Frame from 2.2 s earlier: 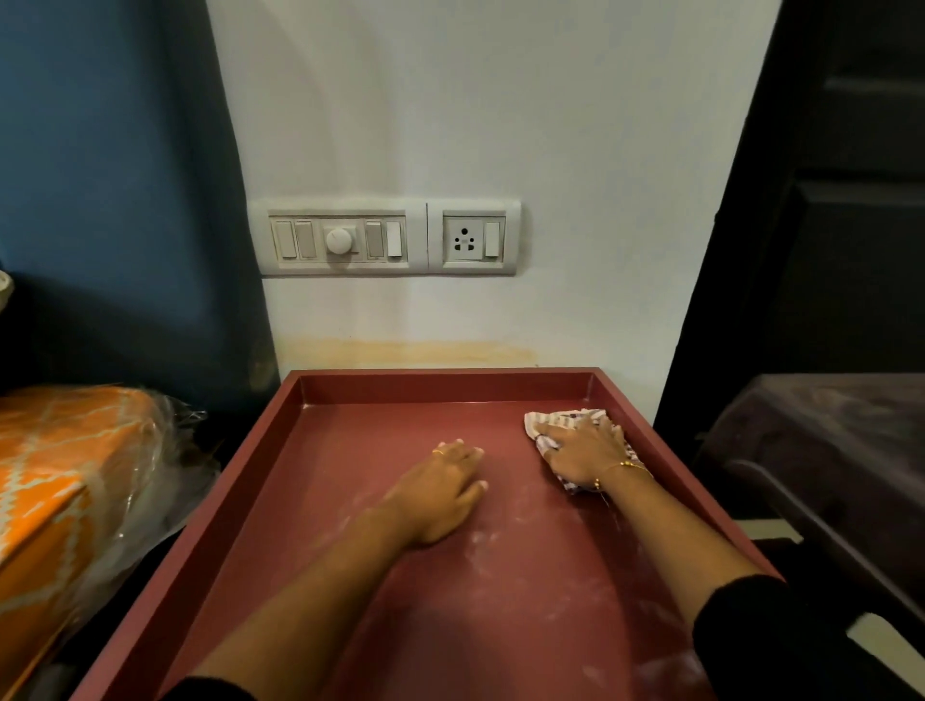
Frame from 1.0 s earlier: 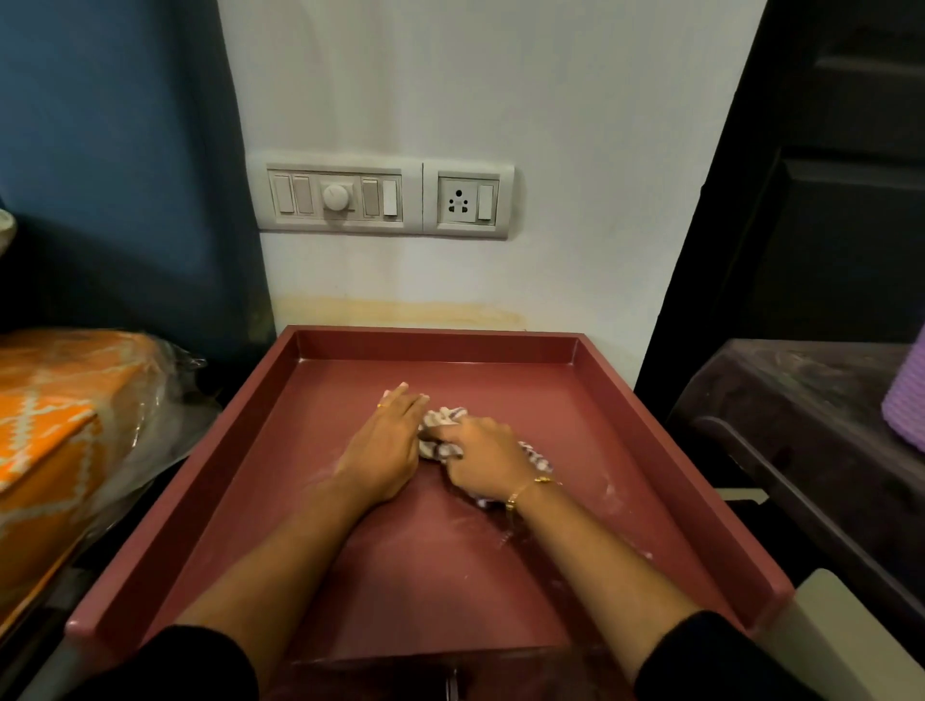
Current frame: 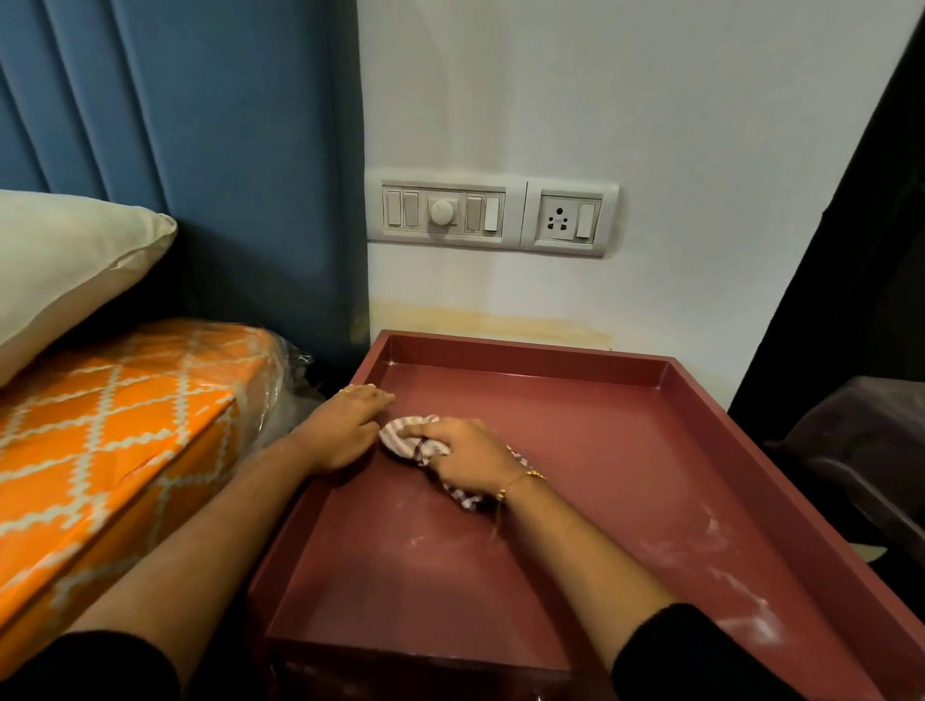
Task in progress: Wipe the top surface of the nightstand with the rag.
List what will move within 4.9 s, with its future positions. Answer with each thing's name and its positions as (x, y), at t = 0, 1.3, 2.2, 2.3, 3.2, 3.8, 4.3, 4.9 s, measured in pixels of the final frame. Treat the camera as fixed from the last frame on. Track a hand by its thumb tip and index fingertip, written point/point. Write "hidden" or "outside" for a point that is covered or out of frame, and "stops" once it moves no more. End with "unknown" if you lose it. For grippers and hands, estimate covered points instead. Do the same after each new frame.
checkered white and maroon rag: (448, 458) (430, 428) (443, 436) (451, 445) (615, 439) (730, 497) (659, 502) (580, 505)
left hand: (376, 415)/(398, 381) (373, 405)/(389, 369) (379, 401)/(385, 358) (381, 397)/(387, 358) (495, 467)/(509, 405) (558, 575)/(554, 554) (523, 553)/(497, 461) (523, 559)/(494, 452)
right hand: (437, 448)/(407, 427) (382, 405)/(394, 394) (376, 413)/(379, 398) (376, 424)/(378, 407) (584, 418)/(581, 409) (689, 463)/(684, 459) (616, 452)/(611, 449) (539, 482)/(537, 467)

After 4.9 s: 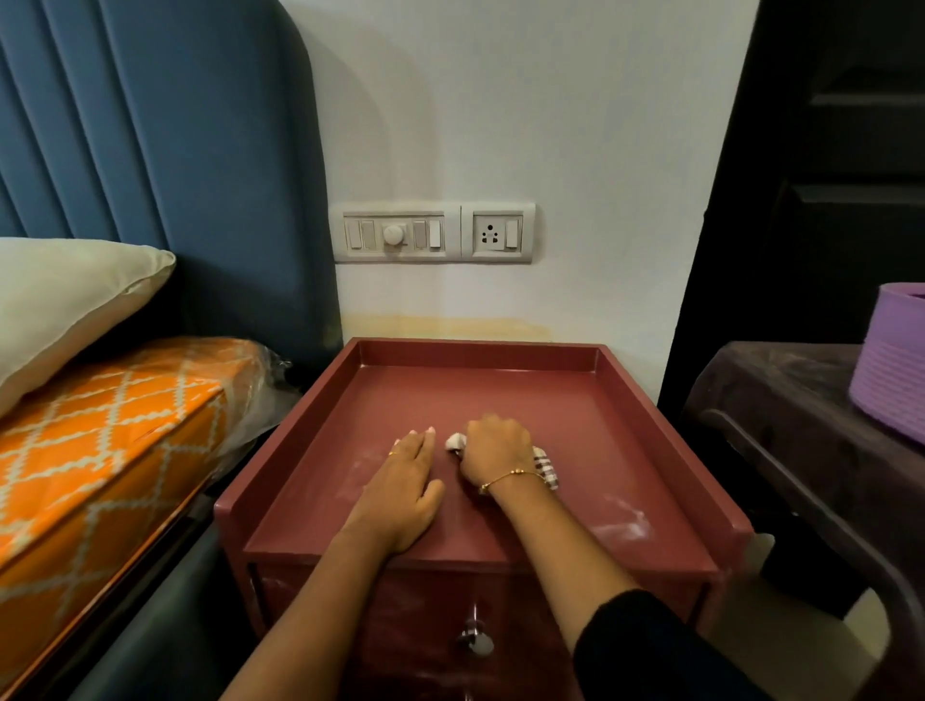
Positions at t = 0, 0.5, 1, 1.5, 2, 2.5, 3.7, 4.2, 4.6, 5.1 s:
checkered white and maroon rag: (506, 460) (566, 469) (678, 518) (667, 522) (615, 515) (560, 488) (369, 470) (350, 499) (357, 485) (333, 523)
left hand: (437, 481)/(430, 417) (441, 485)/(434, 424) (445, 487)/(436, 432) (444, 487)/(437, 434) (442, 483)/(432, 436) (337, 435)/(317, 402) (313, 426)/(300, 397) (308, 415)/(304, 398) (304, 405)/(303, 395) (306, 402)/(308, 392)
right hand: (470, 441)/(473, 434) (525, 450)/(528, 444) (634, 483)/(640, 481) (622, 497)/(635, 482) (572, 490)/(582, 480) (513, 462)/(518, 456) (340, 472)/(340, 462) (306, 506)/(305, 492) (297, 474)/(306, 472) (273, 524)/(284, 518)

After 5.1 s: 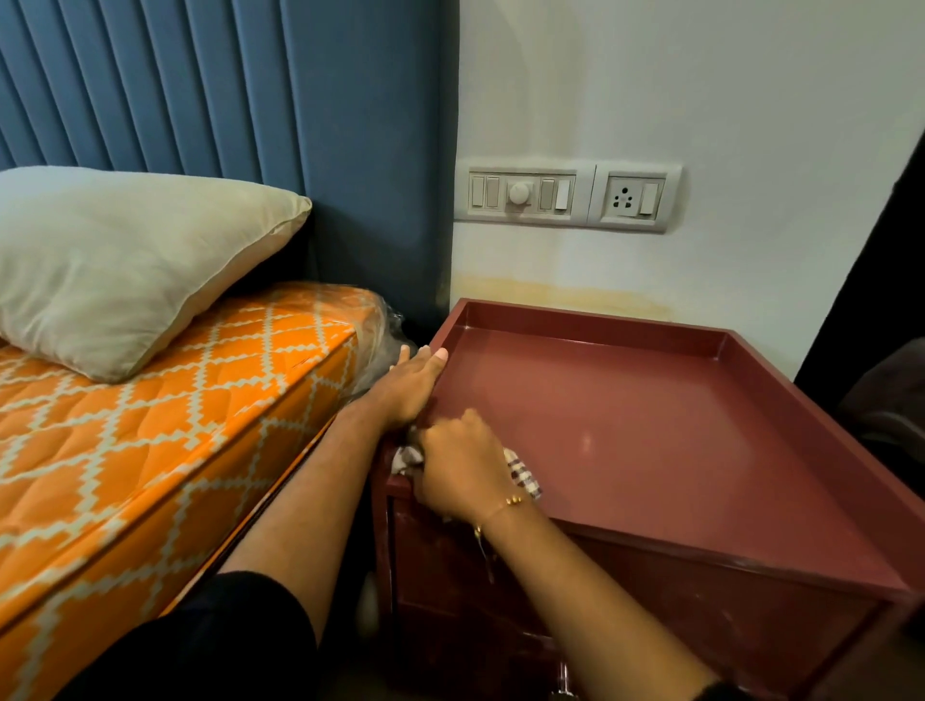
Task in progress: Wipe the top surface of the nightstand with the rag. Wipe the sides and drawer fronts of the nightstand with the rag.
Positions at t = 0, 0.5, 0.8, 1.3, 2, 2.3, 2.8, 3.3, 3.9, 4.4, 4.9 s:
checkered white and maroon rag: (465, 468) (453, 499) (520, 523) (425, 518) (466, 521) (630, 567) (625, 556) (728, 586) (790, 590) (727, 553) (799, 577)
left hand: (445, 348)/(438, 340) (393, 357)/(395, 341) (358, 421)/(377, 414) (375, 461)/(386, 438) (394, 485)/(366, 435) (443, 533)/(456, 471) (457, 568)/(462, 494) (528, 566)/(514, 504) (663, 480)/(635, 418) (673, 496)/(662, 436) (807, 501)/(835, 458)
right hand: (412, 460)/(418, 457) (396, 481)/(398, 465) (471, 524)/(459, 495) (405, 499)/(391, 480) (441, 503)/(439, 485) (594, 547)/(601, 515) (596, 545)/(598, 512) (703, 565)/(686, 530) (757, 580)/(768, 544) (712, 554)/(742, 528) (793, 592)/(818, 566)

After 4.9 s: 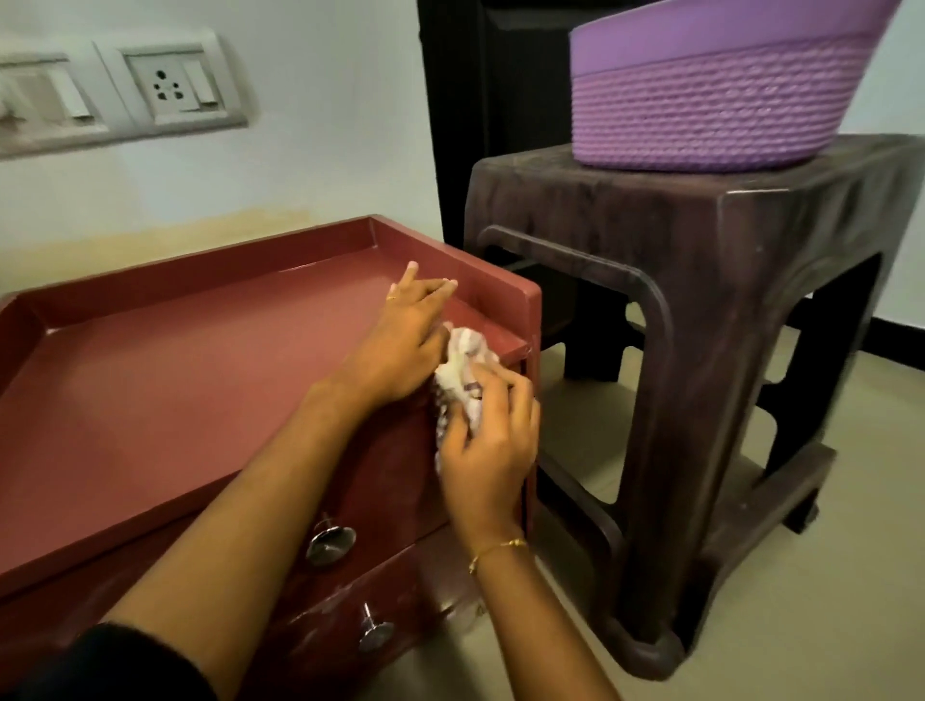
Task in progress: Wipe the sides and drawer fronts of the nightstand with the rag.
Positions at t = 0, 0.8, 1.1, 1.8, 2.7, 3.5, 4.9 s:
checkered white and maroon rag: (462, 383) (527, 378) (530, 458) (507, 458) (464, 453) (450, 488) (472, 537)
left hand: (446, 318)/(452, 271) (515, 318)/(472, 259) (518, 322)/(475, 261) (518, 323)/(472, 263) (387, 357)/(364, 314) (383, 356)/(361, 321) (382, 358)/(357, 324)
right hand: (463, 398)/(471, 365) (536, 367)/(545, 332) (527, 452)/(537, 407) (521, 443)/(546, 397) (467, 434)/(497, 401) (457, 457)/(480, 428) (509, 500)/(523, 482)

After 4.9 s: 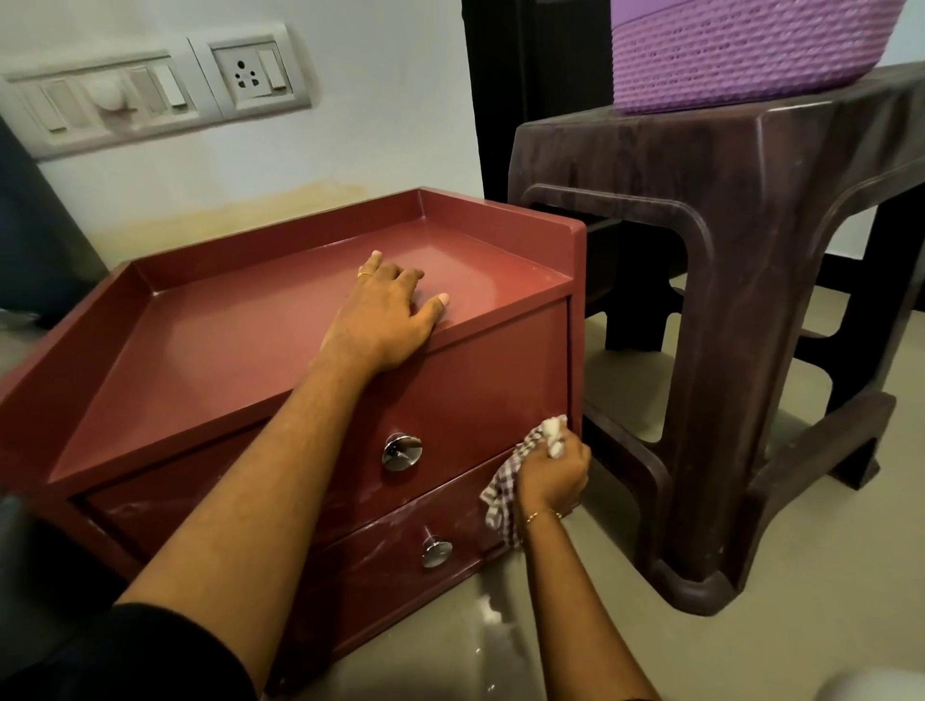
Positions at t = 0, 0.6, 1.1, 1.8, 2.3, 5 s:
checkered white and maroon rag: (520, 474) (527, 474) (461, 499) (420, 544) (400, 475) (303, 479)
left hand: (441, 292)/(417, 267) (444, 291)/(419, 265) (441, 290)/(417, 264) (427, 291)/(417, 275) (370, 449)/(387, 432) (350, 492)/(367, 433)
right hand: (555, 440)/(568, 425) (542, 442)/(553, 430) (482, 448)/(500, 435) (426, 491)/(442, 458) (414, 459)/(411, 436) (425, 460)/(422, 437)

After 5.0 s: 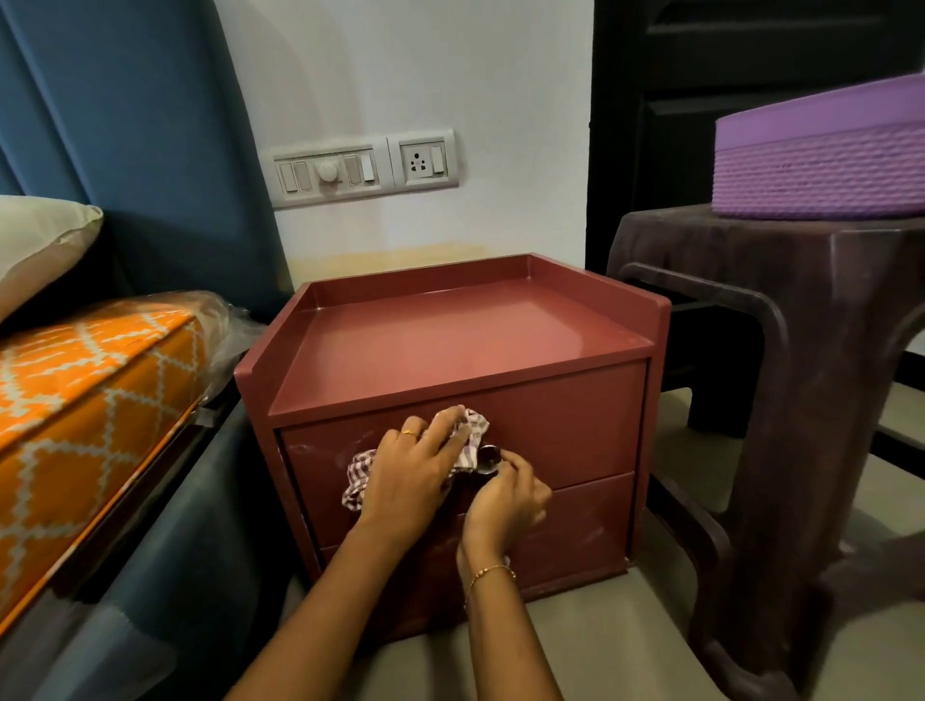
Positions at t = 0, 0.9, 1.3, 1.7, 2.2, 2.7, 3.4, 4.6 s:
checkered white and maroon rag: (412, 460) (371, 465) (355, 506) (367, 537) (340, 530) (297, 523) (322, 548) (385, 658)
left hand: (443, 480)/(465, 435) (397, 461)/(419, 432) (389, 515)/(418, 483) (411, 528)/(430, 514) (381, 517)/(398, 505) (316, 510)/(335, 486) (292, 547)/(302, 521) (349, 657)/(346, 675)
right hand: (503, 472)/(503, 453) (483, 457)/(482, 456) (481, 451)/(483, 456) (483, 452)/(486, 455) (484, 452)/(489, 456) (459, 462)/(487, 421) (451, 499)/(469, 446) (478, 561)/(496, 534)

